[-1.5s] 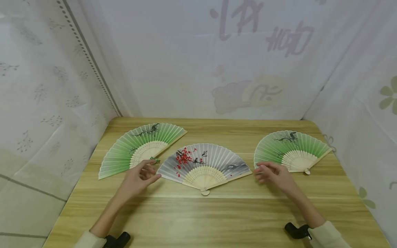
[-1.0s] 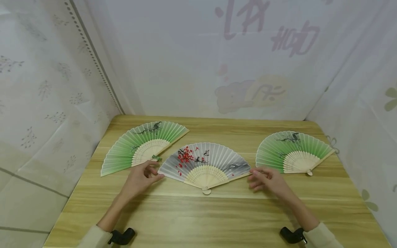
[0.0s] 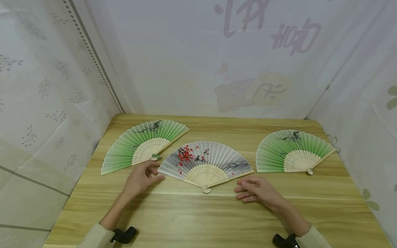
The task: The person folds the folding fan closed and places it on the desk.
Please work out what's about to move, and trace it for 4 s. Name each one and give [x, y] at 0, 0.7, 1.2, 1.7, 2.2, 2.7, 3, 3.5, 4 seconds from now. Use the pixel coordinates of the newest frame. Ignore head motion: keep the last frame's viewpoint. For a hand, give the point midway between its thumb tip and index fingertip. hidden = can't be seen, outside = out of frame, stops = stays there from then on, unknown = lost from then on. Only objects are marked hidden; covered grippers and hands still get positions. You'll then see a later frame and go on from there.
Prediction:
grey folding fan with red blossoms: [206, 163] [206, 163] [206, 163] [205, 163] [206, 163] [207, 161] [209, 159] [215, 151] [218, 143]
left hand: [156, 172] [156, 173] [156, 172] [156, 171] [156, 173] [156, 174] [157, 172] [161, 163] [165, 154]
right hand: [235, 185] [226, 185] [223, 185] [220, 184] [220, 180] [220, 180] [223, 178] [229, 172] [232, 166]

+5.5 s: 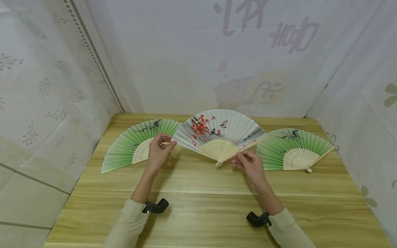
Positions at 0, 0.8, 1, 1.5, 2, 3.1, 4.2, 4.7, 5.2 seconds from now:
grey folding fan with red blossoms: [219, 134] [218, 136] [218, 137] [217, 138] [217, 138] [217, 141] [217, 143] stops
left hand: [168, 141] [171, 137] [172, 135] [175, 133] [177, 131] [183, 130] [189, 129] stops
right hand: [232, 155] [229, 154] [228, 154] [226, 153] [225, 154] [223, 156] [221, 156] [219, 157] [218, 158]

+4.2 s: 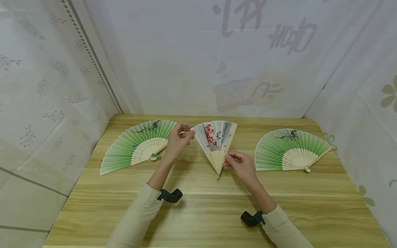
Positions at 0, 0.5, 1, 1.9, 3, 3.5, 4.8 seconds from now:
grey folding fan with red blossoms: [216, 143] [215, 144] [215, 145] [214, 146] [213, 146] [213, 148] [213, 151]
left hand: [188, 129] [189, 129] [191, 129] [194, 127] [198, 127] [196, 128] [200, 132]
right hand: [220, 157] [218, 158] [217, 158] [215, 158] [214, 158] [213, 161] [212, 162]

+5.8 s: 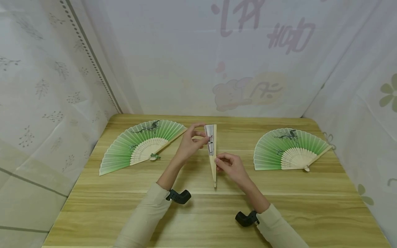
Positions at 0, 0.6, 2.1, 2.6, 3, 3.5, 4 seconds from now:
left hand: [202, 131] [200, 133] [206, 142] [207, 151] [207, 153] [209, 152] [208, 155]
right hand: [210, 161] [209, 162] [207, 160] [210, 157] [212, 155] [214, 153] [213, 157]

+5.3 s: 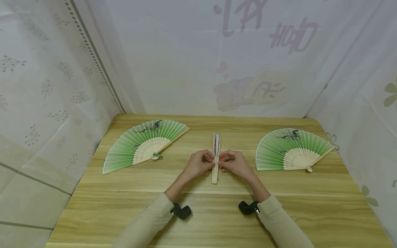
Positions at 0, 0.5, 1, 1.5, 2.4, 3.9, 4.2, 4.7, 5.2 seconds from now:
left hand: [210, 163] [205, 161] [190, 154] [174, 151] [155, 155] [123, 163] [117, 165] [106, 169] [100, 170]
right hand: [214, 162] [217, 159] [215, 155] [209, 149] [192, 143] [176, 145] [170, 146] [167, 145] [163, 147]

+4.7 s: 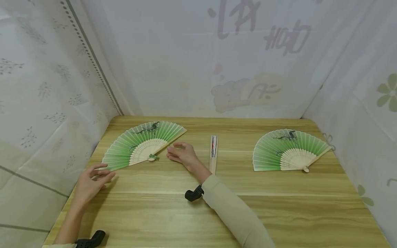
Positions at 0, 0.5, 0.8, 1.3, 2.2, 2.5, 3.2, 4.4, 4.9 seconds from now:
green folding fan: [142, 142] [142, 142] [142, 142] [142, 142] [143, 142] [143, 142] [148, 131] [193, 120] [208, 121]
left hand: [103, 170] [98, 172] [96, 173] [96, 173] [96, 173] [95, 174] [99, 165] [142, 142] [156, 137]
right hand: [165, 147] [160, 148] [159, 147] [155, 148] [155, 148] [155, 148] [164, 141] [205, 138] [222, 141]

